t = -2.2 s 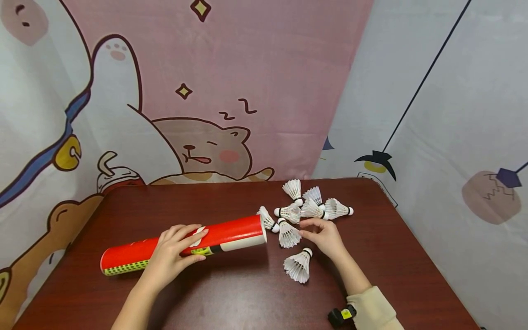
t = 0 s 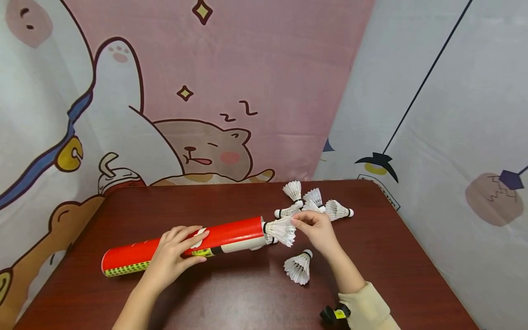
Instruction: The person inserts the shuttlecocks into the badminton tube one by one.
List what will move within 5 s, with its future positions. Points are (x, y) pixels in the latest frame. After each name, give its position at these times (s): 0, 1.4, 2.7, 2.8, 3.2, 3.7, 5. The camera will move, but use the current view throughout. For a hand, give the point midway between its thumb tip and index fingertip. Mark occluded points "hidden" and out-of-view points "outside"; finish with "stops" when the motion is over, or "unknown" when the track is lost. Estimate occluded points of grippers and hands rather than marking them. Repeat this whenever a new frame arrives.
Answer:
right hand: (298, 221) (268, 234) (299, 247) (301, 251) (303, 262) (305, 269) (314, 248)

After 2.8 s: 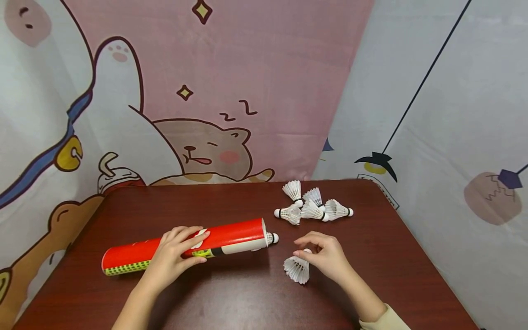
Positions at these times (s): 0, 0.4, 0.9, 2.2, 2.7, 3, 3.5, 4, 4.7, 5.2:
white feather shuttlecock: (298, 267) (298, 267) (297, 268) (302, 258) (295, 240) (288, 234) (276, 234) (271, 236) hidden hidden
right hand: (300, 251) (303, 261) (305, 269) (314, 247) (312, 230) (305, 223) (286, 224) (276, 227) (269, 232) (275, 225)

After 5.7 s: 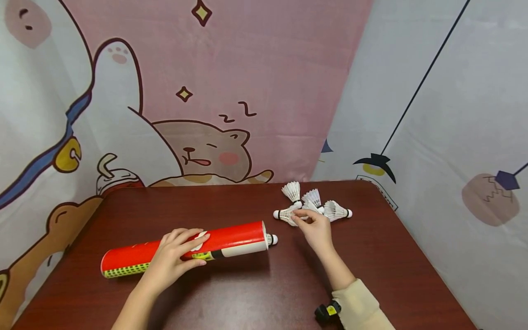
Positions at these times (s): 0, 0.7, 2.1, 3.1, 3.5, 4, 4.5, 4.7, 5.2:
white feather shuttlecock: (287, 215) (288, 215) (289, 217) (277, 230) (271, 232) (266, 230) hidden hidden hidden
right hand: (299, 216) (300, 217) (306, 222) (295, 240) (285, 243) (274, 244) stops

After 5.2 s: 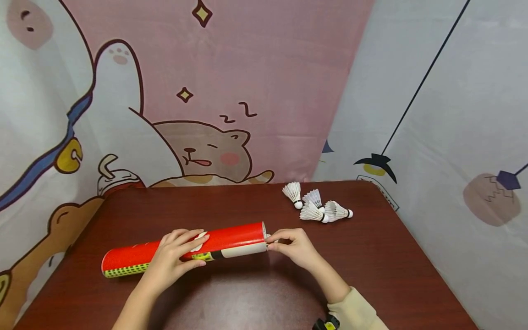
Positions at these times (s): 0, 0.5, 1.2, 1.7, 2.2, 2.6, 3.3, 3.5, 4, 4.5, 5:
white feather shuttlecock: (337, 212) (337, 212) (337, 212) (335, 211) (335, 212) (335, 216) (344, 222) (345, 222) (337, 217) (312, 224) (291, 233)
right hand: (274, 246) (289, 235) (336, 207) (342, 207) (342, 210) (348, 212) (358, 212) (359, 212) (354, 207) (330, 214) (306, 220)

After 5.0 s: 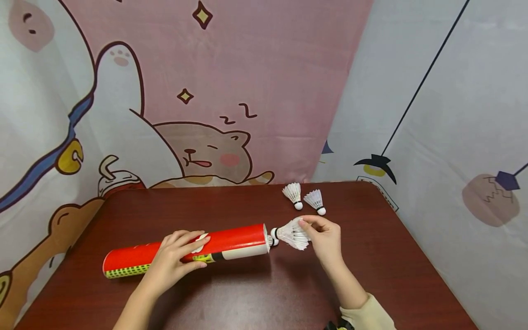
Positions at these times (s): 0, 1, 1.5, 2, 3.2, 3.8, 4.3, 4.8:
white feather shuttlecock: (291, 234) (272, 242) hidden hidden hidden hidden hidden hidden
white feather shuttlecock: (314, 219) (314, 219) (314, 219) (314, 219) (312, 227) (312, 228) (313, 234) (317, 234)
right hand: (306, 221) (278, 233) (269, 236) (271, 235) (321, 221) (320, 225) (323, 227) (327, 223)

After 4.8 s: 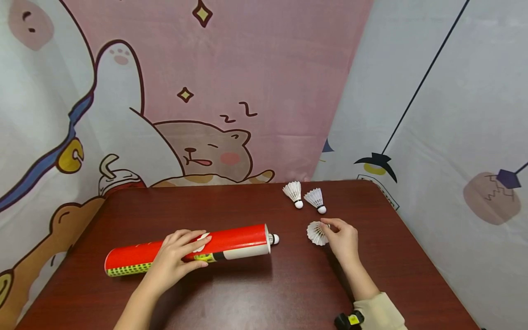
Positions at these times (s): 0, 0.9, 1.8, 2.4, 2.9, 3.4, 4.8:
white feather shuttlecock: (318, 233) (325, 228) (307, 231) (289, 235) (279, 238) (273, 241) hidden
right hand: (328, 222) (338, 217) (321, 218) (303, 220) (288, 224) (280, 232) (278, 228)

